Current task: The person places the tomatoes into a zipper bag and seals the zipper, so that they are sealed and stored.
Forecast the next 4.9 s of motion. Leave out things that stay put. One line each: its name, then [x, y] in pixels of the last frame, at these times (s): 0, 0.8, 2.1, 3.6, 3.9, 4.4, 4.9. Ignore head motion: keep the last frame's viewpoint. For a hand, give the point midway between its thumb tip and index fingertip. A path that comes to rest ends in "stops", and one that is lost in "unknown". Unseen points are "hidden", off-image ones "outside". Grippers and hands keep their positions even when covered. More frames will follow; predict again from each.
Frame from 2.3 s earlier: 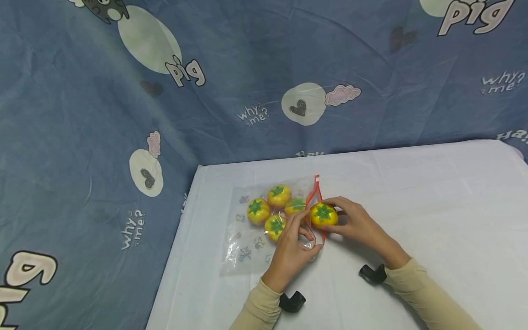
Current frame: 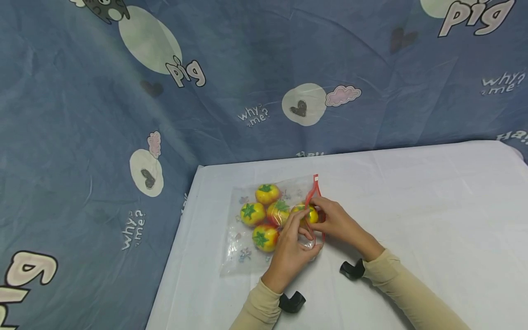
left hand: [308, 226] [308, 226] [308, 225] [295, 211] [295, 195] [298, 181] [301, 172]
right hand: [301, 218] [300, 217] [306, 215] [319, 257] [314, 262] stops

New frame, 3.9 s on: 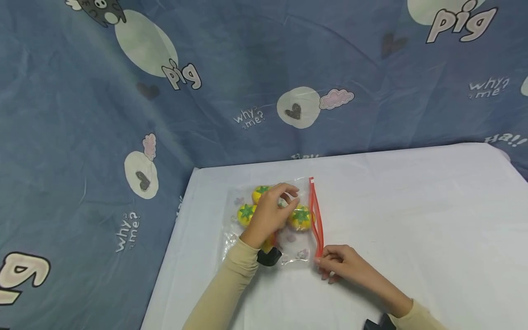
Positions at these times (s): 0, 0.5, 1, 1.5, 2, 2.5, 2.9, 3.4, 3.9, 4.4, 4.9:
clear zipper bag with red seal: [270, 225] [273, 227] [274, 226] [275, 225] [275, 225] [278, 227] [293, 232] [306, 236] [304, 225] [304, 220] [304, 220]
yellow-red tomato with green top: [301, 218] [301, 218] [301, 218] [301, 218] [300, 214] [299, 210] [306, 201] [307, 199] [302, 194] [311, 198] [314, 199]
left hand: [290, 196] [293, 182] [296, 174] [293, 176] [290, 175] [279, 169] [266, 169] [255, 185] [245, 182] [246, 179] [247, 178]
right hand: [309, 263] [310, 263] [309, 260] [311, 257] [310, 259] [319, 248] [342, 220] [346, 193] [339, 176] stops

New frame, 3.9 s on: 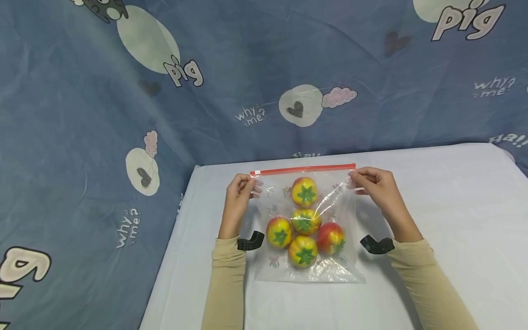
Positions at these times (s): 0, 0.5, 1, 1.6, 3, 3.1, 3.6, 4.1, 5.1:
yellow-red tomato with green top: [304, 192] [313, 197] [316, 198] [316, 199] [330, 216] stops
right hand: [341, 175] [340, 172] [341, 172] [342, 172] [352, 165] [352, 164] [337, 154] [299, 161] [251, 174]

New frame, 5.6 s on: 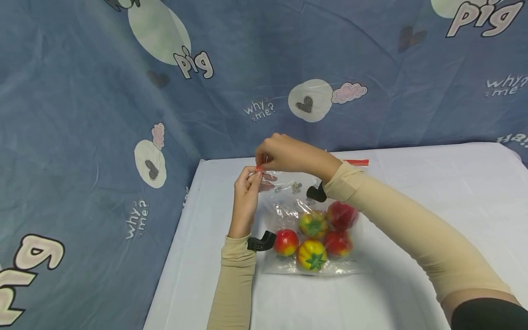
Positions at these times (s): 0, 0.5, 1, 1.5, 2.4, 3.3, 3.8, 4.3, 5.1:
right hand: [252, 169] [254, 169] [256, 171] [259, 171] [263, 172] [262, 173] [265, 173] [269, 173] [275, 173]

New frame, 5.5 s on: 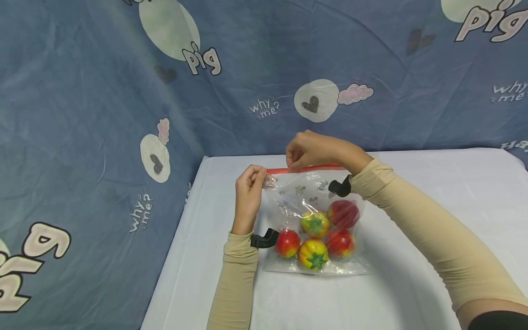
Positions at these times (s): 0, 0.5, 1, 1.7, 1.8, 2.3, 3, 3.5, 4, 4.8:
right hand: [284, 171] [287, 170] [289, 170] [293, 170] [294, 170] [297, 170] [303, 169] [306, 169] [309, 168] [315, 168]

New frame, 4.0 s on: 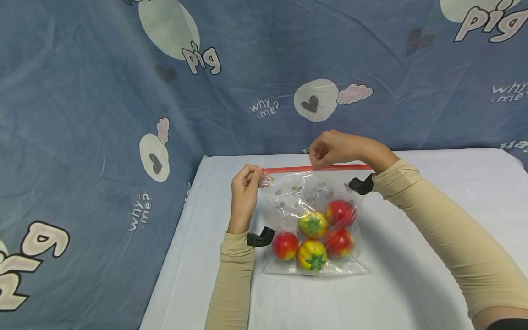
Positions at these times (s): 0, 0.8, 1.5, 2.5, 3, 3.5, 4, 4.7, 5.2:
right hand: [309, 168] [314, 168] [317, 168] [324, 168] [325, 169] [329, 169] [332, 168] [338, 168] [344, 168]

